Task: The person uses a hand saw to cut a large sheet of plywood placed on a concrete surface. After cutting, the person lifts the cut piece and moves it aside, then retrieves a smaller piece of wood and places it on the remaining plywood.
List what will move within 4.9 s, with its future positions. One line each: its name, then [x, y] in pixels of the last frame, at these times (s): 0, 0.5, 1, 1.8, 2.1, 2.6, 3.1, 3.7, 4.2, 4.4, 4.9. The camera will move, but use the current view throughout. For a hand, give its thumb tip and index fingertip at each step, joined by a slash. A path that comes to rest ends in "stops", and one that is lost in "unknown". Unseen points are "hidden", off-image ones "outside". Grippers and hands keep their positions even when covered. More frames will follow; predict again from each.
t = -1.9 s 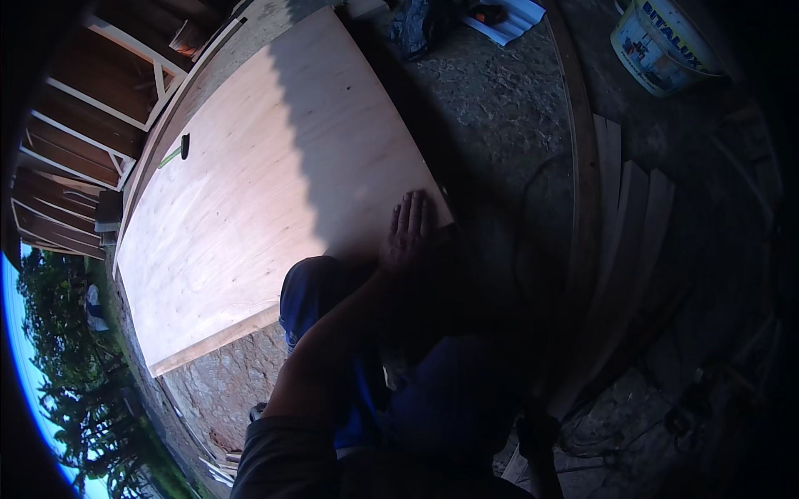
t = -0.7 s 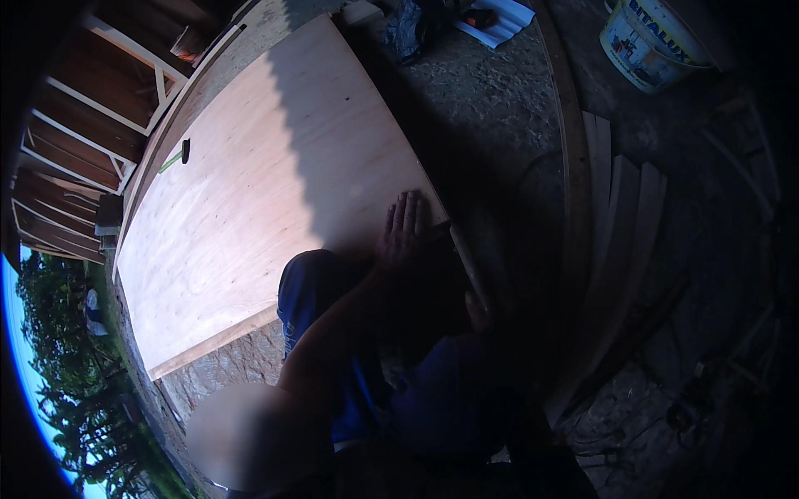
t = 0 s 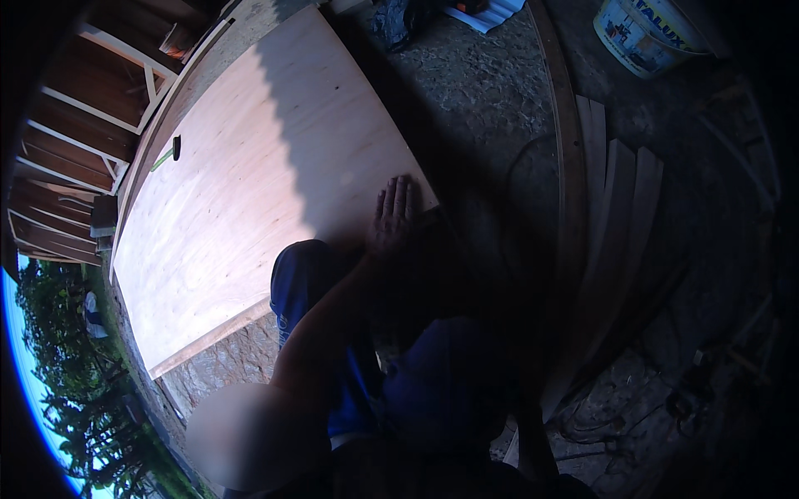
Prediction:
hand saw with wooden handle: [474, 274] [465, 272] [467, 266] [451, 225] [473, 285] [465, 283] [474, 280] [475, 267] [475, 272] [455, 229] [466, 242]
right hand: [506, 377]/[514, 362] [497, 358]/[504, 341] [505, 378]/[510, 363] [483, 313]/[489, 297] [510, 388]/[515, 372] [510, 387]/[515, 370] [513, 385]/[521, 362] [503, 351]/[511, 333] [508, 361]/[516, 345] [492, 318]/[501, 303] [497, 321]/[504, 309]

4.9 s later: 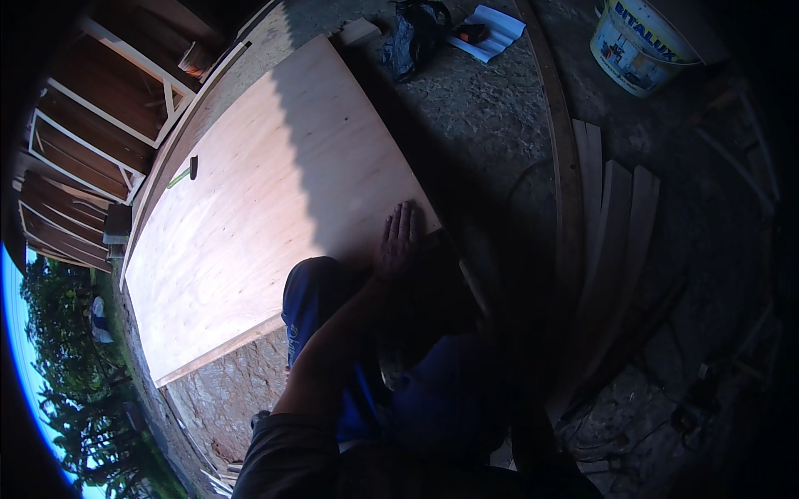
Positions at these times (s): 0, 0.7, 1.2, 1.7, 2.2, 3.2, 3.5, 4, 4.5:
hand saw with wooden handle: [463, 266] [477, 302] [478, 303] [497, 257] [539, 205] [570, 122] [496, 106] [460, 118] [360, 162]
small wood offcut: hidden hidden hidden hidden hidden [464, 226] [391, 295] [272, 401] hidden
left hand: [420, 237]/[413, 209] [422, 242]/[408, 212] [422, 239]/[408, 208] [440, 250]/[434, 214] [469, 242]/[470, 224] [504, 229]/[500, 217] [471, 262]/[466, 253] [281, 400]/[269, 387] [259, 355]/[256, 313]
right hand: [494, 340]/[502, 329] [513, 376]/[520, 365] [508, 356]/[515, 348] [514, 347]/[521, 340] [527, 312]/[532, 302] [599, 295]/[589, 280] [564, 280]/[550, 286] [520, 295]/[526, 272] [436, 280]/[434, 240]

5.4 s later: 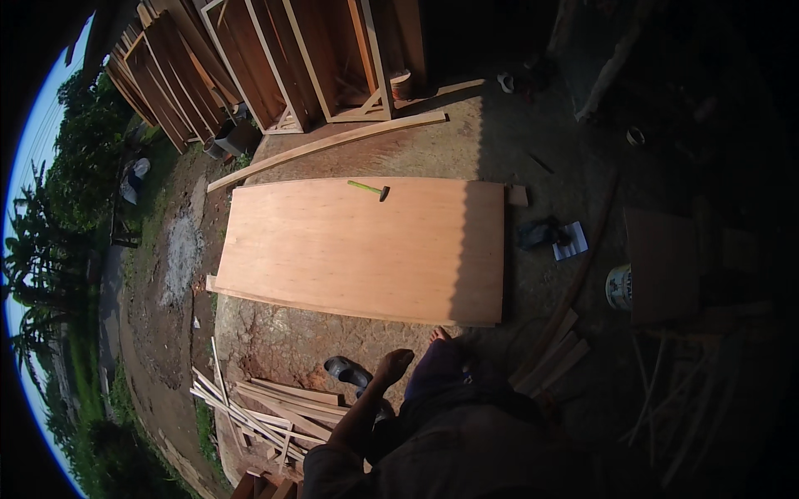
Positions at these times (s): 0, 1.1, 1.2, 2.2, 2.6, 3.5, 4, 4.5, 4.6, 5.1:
hand saw with wooden handle: [577, 293] [569, 160] [565, 156] [352, 68] [295, 81] [210, 119] [207, 121] [224, 150] [229, 150] [214, 140]
long pale wooden plank: [322, 143] [322, 143] [322, 143] [322, 143] [322, 143] [322, 143] [322, 143] [280, 168] [286, 171] [254, 178]
left hand: [409, 356]/[409, 354] [479, 300]/[477, 306] [481, 297]/[478, 304] [348, 149]/[353, 152] [369, 171]/[370, 168] [256, 172]/[262, 175] [275, 169]/[281, 168] [277, 150]/[281, 161] [286, 151]/[289, 163] [271, 165]/[268, 177]
right hand: [540, 399]/[544, 389] [587, 186]/[581, 173] [585, 176]/[578, 164] [376, 53]/[370, 54] [312, 64]/[308, 67] [218, 100]/[217, 103] [215, 110]/[210, 112] [232, 136]/[230, 137] [236, 137]/[234, 138] [226, 129]/[224, 127]

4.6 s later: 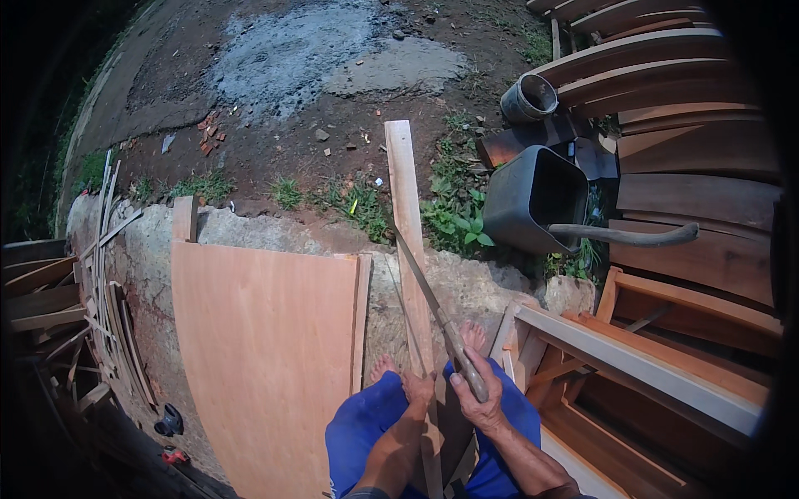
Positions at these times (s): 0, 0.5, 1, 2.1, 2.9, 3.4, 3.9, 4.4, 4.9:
hand saw with wooden handle: [437, 312] [507, 225] [542, 248] [533, 243] [391, 192] [370, 250] [384, 239] [376, 255] [394, 254]
long pale wooden plank: [418, 318] [411, 244] [416, 180] [421, 90] [407, 112] stops
left hand: [434, 374]/[409, 373] [431, 300]/[404, 292] [395, 181]/[359, 172] [430, 133]/[433, 133] [374, 274]/[337, 259] [365, 267]/[335, 256] [353, 246]/[329, 238] [345, 272]/[318, 265] [339, 275]/[316, 268]
right hand: [455, 380]/[468, 351] [515, 323]/[539, 294] [527, 340]/[556, 322] [539, 350]/[566, 323] [436, 248]/[440, 213] [432, 277]/[423, 251] [444, 272]/[439, 246] [437, 273]/[427, 249] [455, 266]/[442, 243]

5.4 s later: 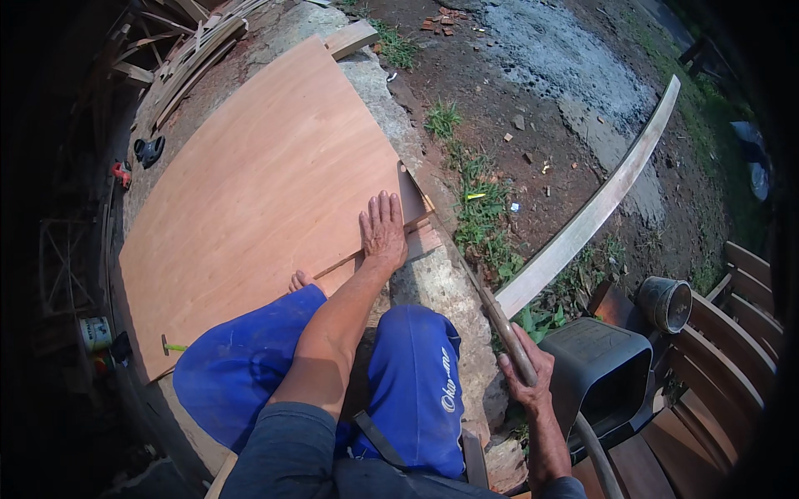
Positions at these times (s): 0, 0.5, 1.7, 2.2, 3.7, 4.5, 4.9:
hand saw with wooden handle: [471, 277] [466, 267] [456, 246] [450, 229] [436, 202] [474, 283] [469, 281]
right hand: [499, 357]/[516, 325] [495, 350]/[510, 319] [482, 331]/[494, 304] [474, 302]/[487, 273] [459, 265]/[468, 233] [508, 380]/[517, 356] [501, 367]/[511, 339]

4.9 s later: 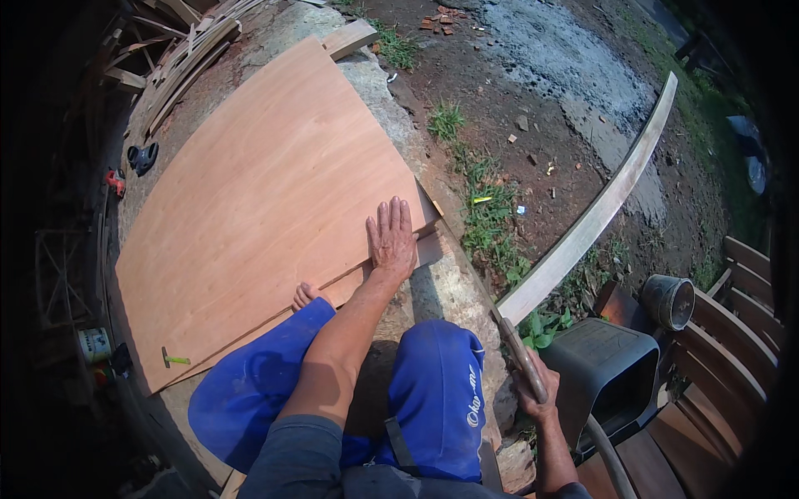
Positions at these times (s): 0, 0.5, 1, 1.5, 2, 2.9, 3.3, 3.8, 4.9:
hand saw with wooden handle: [482, 289] [481, 286] [482, 289] [485, 293] [478, 283] [466, 252] [513, 270] [478, 219] [493, 177]
right hand: [514, 374]/[525, 347] [513, 368]/[523, 340] [516, 376]/[524, 350] [513, 379]/[525, 350] [507, 365]/[517, 333] [493, 327]/[503, 294] [518, 350]/[539, 324] [495, 323]/[521, 291] [494, 255]/[480, 228]

